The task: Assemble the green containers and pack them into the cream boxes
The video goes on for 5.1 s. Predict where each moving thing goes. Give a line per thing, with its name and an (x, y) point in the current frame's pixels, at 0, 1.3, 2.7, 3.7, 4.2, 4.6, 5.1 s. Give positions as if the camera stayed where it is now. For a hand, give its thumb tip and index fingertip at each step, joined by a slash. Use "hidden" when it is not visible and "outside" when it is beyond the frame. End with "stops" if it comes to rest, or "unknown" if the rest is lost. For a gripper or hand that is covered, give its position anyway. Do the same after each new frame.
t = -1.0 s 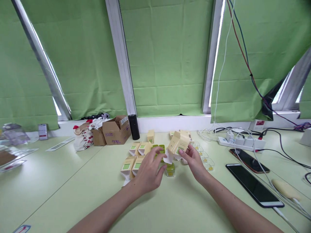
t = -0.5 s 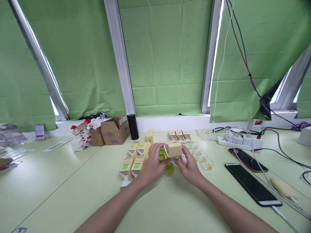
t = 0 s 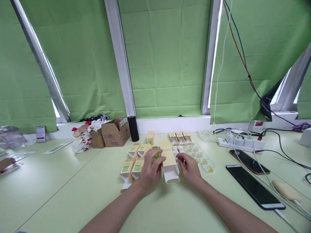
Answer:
cream box with green label: (169, 162) (156, 145) (169, 153) (168, 154) (168, 154) (169, 155) (172, 152)
left hand: (158, 161)/(165, 159) (159, 157)/(156, 148) (162, 159)/(159, 147) (166, 161)/(164, 153) (165, 161)/(165, 154) (167, 162)/(165, 155) (172, 175)/(168, 149)
right hand: (179, 160)/(176, 159) (178, 160)/(175, 157) (178, 160)/(173, 153) (175, 164)/(171, 154) (175, 163)/(171, 154) (175, 161)/(172, 154) (178, 158)/(175, 151)

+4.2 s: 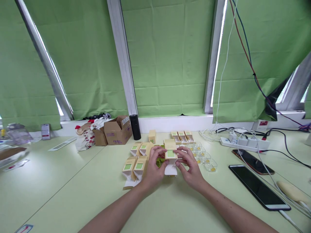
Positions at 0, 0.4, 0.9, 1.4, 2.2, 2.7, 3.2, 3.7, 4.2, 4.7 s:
left hand: (167, 160)/(167, 153) (169, 160)/(168, 153) (174, 173)/(171, 148) (172, 166)/(169, 149) (169, 162)/(166, 151) (169, 161)/(166, 151) (170, 162)/(167, 151) (171, 162)/(168, 151) stops

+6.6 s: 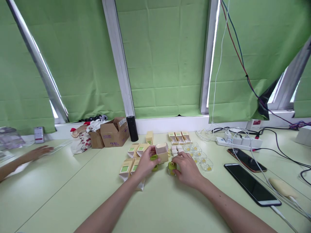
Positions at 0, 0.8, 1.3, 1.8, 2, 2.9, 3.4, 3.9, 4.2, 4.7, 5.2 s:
cream box with green label: (162, 153) (166, 172) (166, 172) (166, 172) (166, 173) (167, 173) (168, 175) stops
green container with clear lid: (172, 168) (176, 167) (176, 167) (176, 167) (176, 167) (177, 150) (169, 157) (169, 160) (169, 163) (167, 168) (167, 169)
left hand: (162, 159)/(159, 149) (164, 172)/(163, 157) (161, 163)/(165, 162) (162, 164)/(163, 153) (162, 168)/(163, 153) (161, 171)/(164, 154) stops
right hand: (176, 171)/(172, 167) (182, 169)/(177, 166) (182, 169)/(177, 166) (181, 169)/(177, 165) (181, 169)/(177, 165) (180, 153)/(179, 146) (173, 162)/(169, 156) (174, 164)/(170, 158) (174, 167)/(170, 161) (173, 172)/(169, 168) (171, 166)/(169, 169)

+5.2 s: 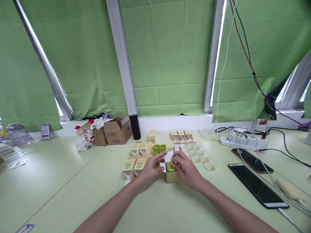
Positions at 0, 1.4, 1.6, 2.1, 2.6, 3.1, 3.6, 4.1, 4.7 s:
left hand: (166, 169)/(168, 153) (166, 166)/(168, 153) (164, 165)/(168, 153) (164, 165)/(168, 153) (170, 163)/(168, 154) stops
right hand: (174, 164)/(172, 167) (180, 158)/(174, 157) (181, 159)/(176, 155) (180, 159)/(177, 154) (180, 162)/(178, 154) (182, 165)/(177, 154) (180, 165)/(177, 154) (175, 163)/(176, 156) (173, 164)/(175, 157)

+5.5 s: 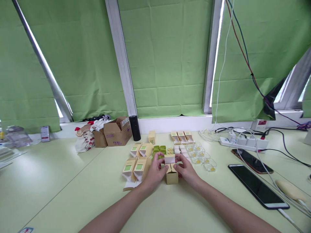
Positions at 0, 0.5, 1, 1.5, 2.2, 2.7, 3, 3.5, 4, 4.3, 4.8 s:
left hand: (171, 165)/(165, 157) (171, 166)/(167, 162) (171, 166)/(167, 164) (169, 166)/(168, 163) (170, 164)/(170, 162) (170, 165)/(170, 162) (170, 167)/(170, 163) (171, 168)/(170, 162) (171, 170)/(170, 162) (170, 166)/(171, 161) (167, 164)/(168, 160)
right hand: (172, 165)/(174, 159) (172, 166)/(173, 159) (176, 162)/(175, 158) (175, 165)/(173, 164) (177, 169)/(176, 170) (177, 171)/(177, 172) (176, 172)/(177, 174) (175, 167)/(174, 164) (175, 170)/(173, 164) (176, 173)/(172, 163) (183, 169)/(175, 158)

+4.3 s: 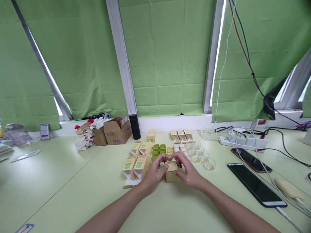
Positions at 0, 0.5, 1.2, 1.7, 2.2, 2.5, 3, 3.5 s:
cream box with green label: (172, 172) (172, 170) (174, 166) (174, 166) (175, 166) (176, 166) (164, 134) hidden
left hand: (170, 165)/(170, 160) (167, 162)/(168, 159) (163, 165)/(166, 160) (162, 162)/(165, 162) (173, 170)/(176, 159) (177, 168)/(174, 163) (164, 134)/(166, 127) unknown
right hand: (176, 172)/(172, 162) (182, 167)/(175, 156) (183, 167)/(174, 156) (184, 170)/(182, 168) (183, 171)/(182, 169) stops

